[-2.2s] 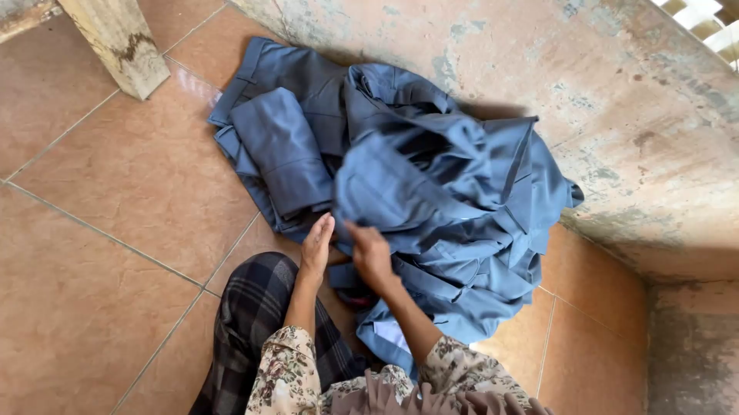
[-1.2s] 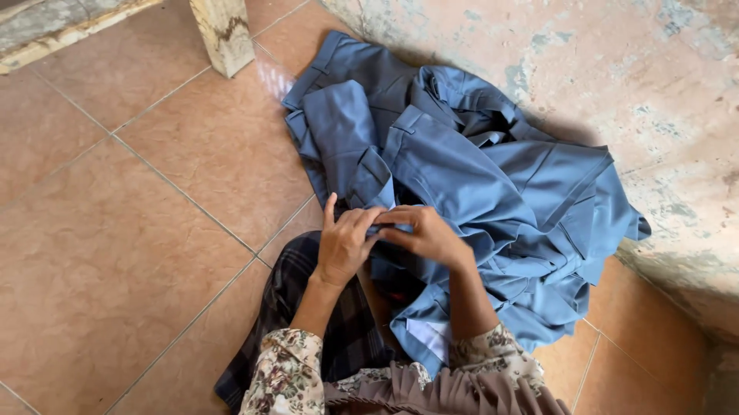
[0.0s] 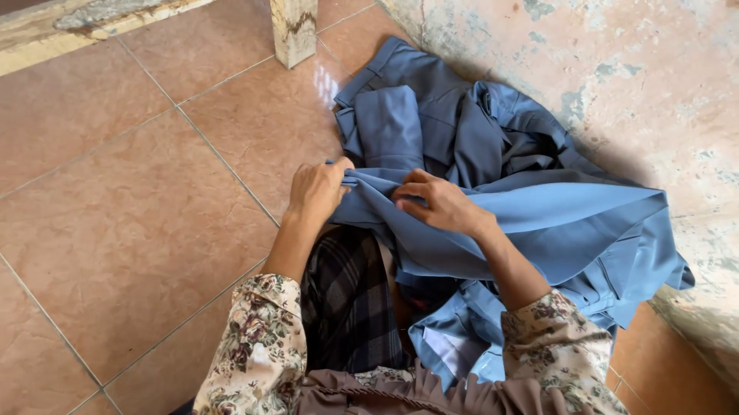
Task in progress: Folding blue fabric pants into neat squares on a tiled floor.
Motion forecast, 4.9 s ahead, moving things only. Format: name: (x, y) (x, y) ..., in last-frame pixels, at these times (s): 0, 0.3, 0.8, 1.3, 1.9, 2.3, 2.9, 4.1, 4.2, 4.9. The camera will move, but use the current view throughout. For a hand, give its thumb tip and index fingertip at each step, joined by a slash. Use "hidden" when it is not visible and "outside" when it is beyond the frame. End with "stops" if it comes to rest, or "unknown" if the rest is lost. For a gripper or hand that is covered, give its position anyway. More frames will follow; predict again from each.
blue fabric pants: (485, 225) (473, 221) (385, 153) (297, 189) (204, 260) (157, 270) (63, 303) (54, 351) (51, 350) outside
left hand: (346, 192)/(345, 172) (311, 182)/(308, 163) (178, 158)/(180, 140) (111, 325)/(110, 332) outside (116, 314)/(160, 328) outside/(31, 352) outside (2, 414)/outside (6, 345)/(61, 326)
right hand: (398, 201)/(396, 199) (425, 223)/(439, 218) (374, 84)/(384, 83) (268, 238)/(268, 234) (191, 324)/(193, 326) (149, 331)/(161, 325) (251, 275)/(257, 269) (198, 294)/(199, 297) (192, 286)/(191, 290) (207, 276)/(185, 272)

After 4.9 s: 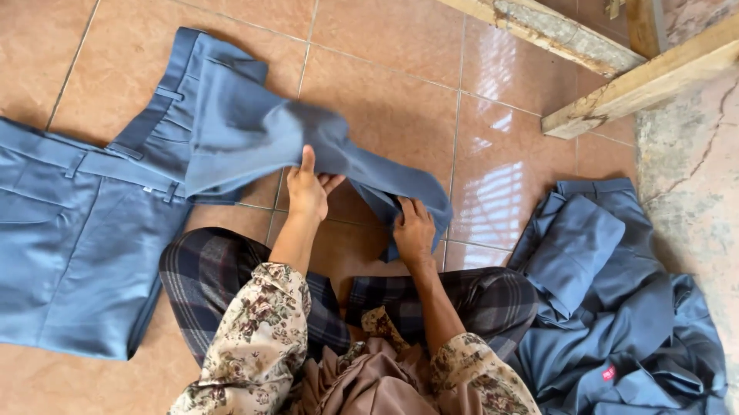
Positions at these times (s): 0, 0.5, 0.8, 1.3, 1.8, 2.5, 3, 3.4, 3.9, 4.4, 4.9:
blue fabric pants: (283, 133) (256, 131) (269, 104) (279, 156) (282, 159) (288, 159) (282, 162) (289, 169) (278, 169) stops
left hand: (306, 138)/(310, 152) (218, 100)/(226, 121) (215, 61)/(219, 70) (202, 178)/(203, 191) (217, 214)/(197, 206) (285, 209)/(291, 185) (282, 209)/(287, 187) (379, 215)/(378, 196) (309, 182)/(290, 163) (304, 182)/(290, 163) (373, 228)/(367, 203)
right hand: (402, 213)/(398, 198) (399, 211)/(394, 196) (473, 158)/(468, 143) (411, 245)/(402, 248) (432, 236)/(423, 229) (446, 234)/(450, 224) (448, 237)/(444, 229) (380, 222)/(381, 199) (396, 219)/(410, 202) stops

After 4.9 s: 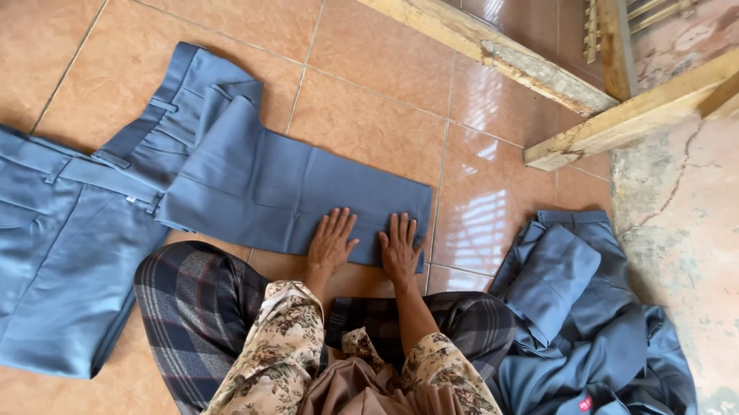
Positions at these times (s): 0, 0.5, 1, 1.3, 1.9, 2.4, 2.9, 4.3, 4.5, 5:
blue fabric pants: (268, 179) (265, 175) (269, 175) (273, 183) (321, 191) (285, 180) (281, 176) (269, 164) stops
left hand: (358, 240)/(353, 215) (304, 213)/(287, 193) (307, 213)/(294, 195) (327, 218)/(313, 205) (439, 277)/(433, 259) (290, 191)/(312, 199) (292, 204)/(284, 195) (301, 196)/(292, 176) (347, 226)/(349, 203) (342, 223)/(339, 199)
right hand: (380, 235)/(394, 215) (401, 230)/(422, 217) (406, 227)/(424, 225) (433, 207)/(465, 196) (526, 236)/(531, 226) (373, 232)/(394, 187) (379, 236)/(384, 220) (377, 223)/(384, 203) (355, 228)/(363, 207) (364, 231)/(374, 211)

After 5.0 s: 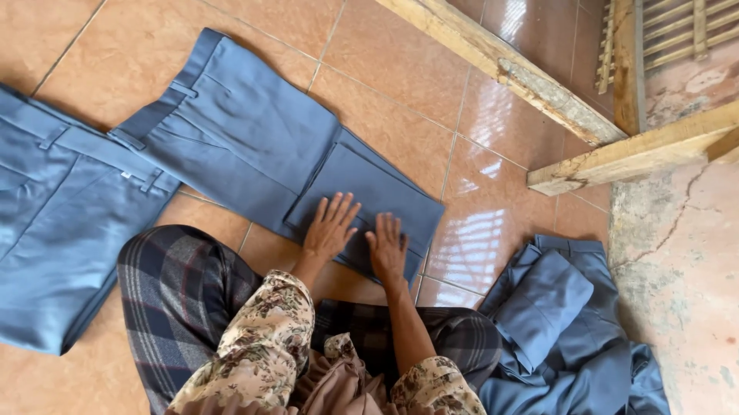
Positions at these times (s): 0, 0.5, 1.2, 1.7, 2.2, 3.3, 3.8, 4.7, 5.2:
blue fabric pants: (291, 159) (299, 161) (384, 214) (358, 203) (359, 195) (370, 201) (367, 198) stops
left hand: (351, 224)/(352, 200) (333, 212)/(331, 190) (420, 265)/(419, 256) (306, 181)/(294, 189) (281, 181)/(277, 183) (335, 211)/(334, 190) (334, 209)/(334, 188) (332, 206)/(331, 186) (315, 208)/(283, 196)
right hand: (372, 235)/(385, 217) (414, 245)/(433, 243) (475, 225)/(480, 214) (354, 215)/(366, 202) (368, 250)/(384, 228) (347, 218)/(357, 198) (417, 181)/(431, 173) (408, 224)/(422, 215) (345, 270)/(376, 230)

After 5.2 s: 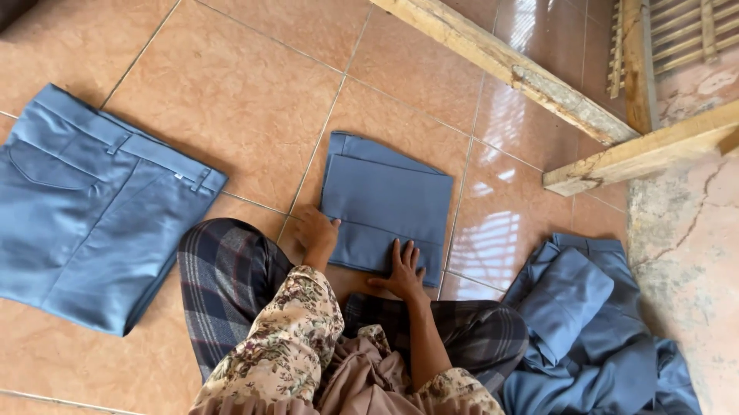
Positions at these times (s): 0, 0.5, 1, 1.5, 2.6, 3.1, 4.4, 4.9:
blue fabric pants: (383, 207) (352, 199) (387, 189) (377, 199) (262, 174) (70, 254) (65, 250) (65, 250)
left hand: (337, 220)/(307, 210) (335, 212)/(307, 210) (402, 216)/(400, 224) (352, 250)/(356, 262) (171, 189)/(153, 184) (75, 359)/(63, 367) (150, 253)/(105, 243) (233, 185)/(205, 167)
right hand: (369, 280)/(398, 240) (382, 275)/(376, 233) (398, 242)/(387, 244) (399, 235)/(388, 238) (346, 137)/(361, 119) (169, 211)/(174, 177) (173, 224)/(162, 198) (266, 197)/(274, 168)

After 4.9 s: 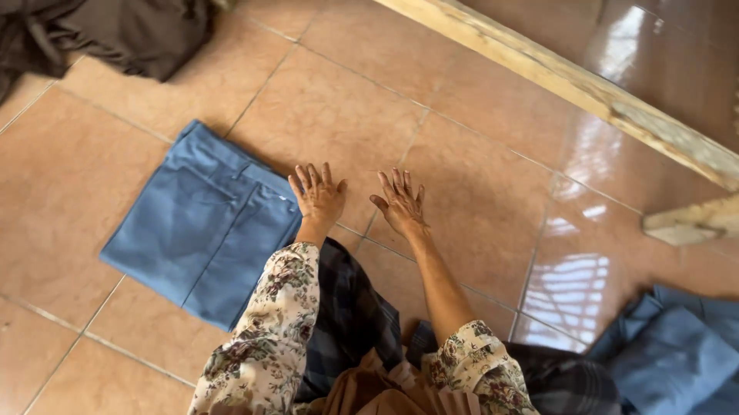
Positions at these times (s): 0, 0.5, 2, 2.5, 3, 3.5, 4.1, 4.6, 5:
blue fabric pants: hidden hidden outside outside outside outside outside (678, 322) (493, 239)
left hand: (344, 183)/(324, 166) (449, 220)/(435, 200) outside outside outside outside (564, 302)/(582, 294) (525, 162)/(528, 165) (348, 195)/(347, 194)
right hand: (372, 196)/(381, 172) (474, 239)/(489, 223) outside outside outside outside outside (693, 299)/(700, 295) (491, 279)/(489, 282)

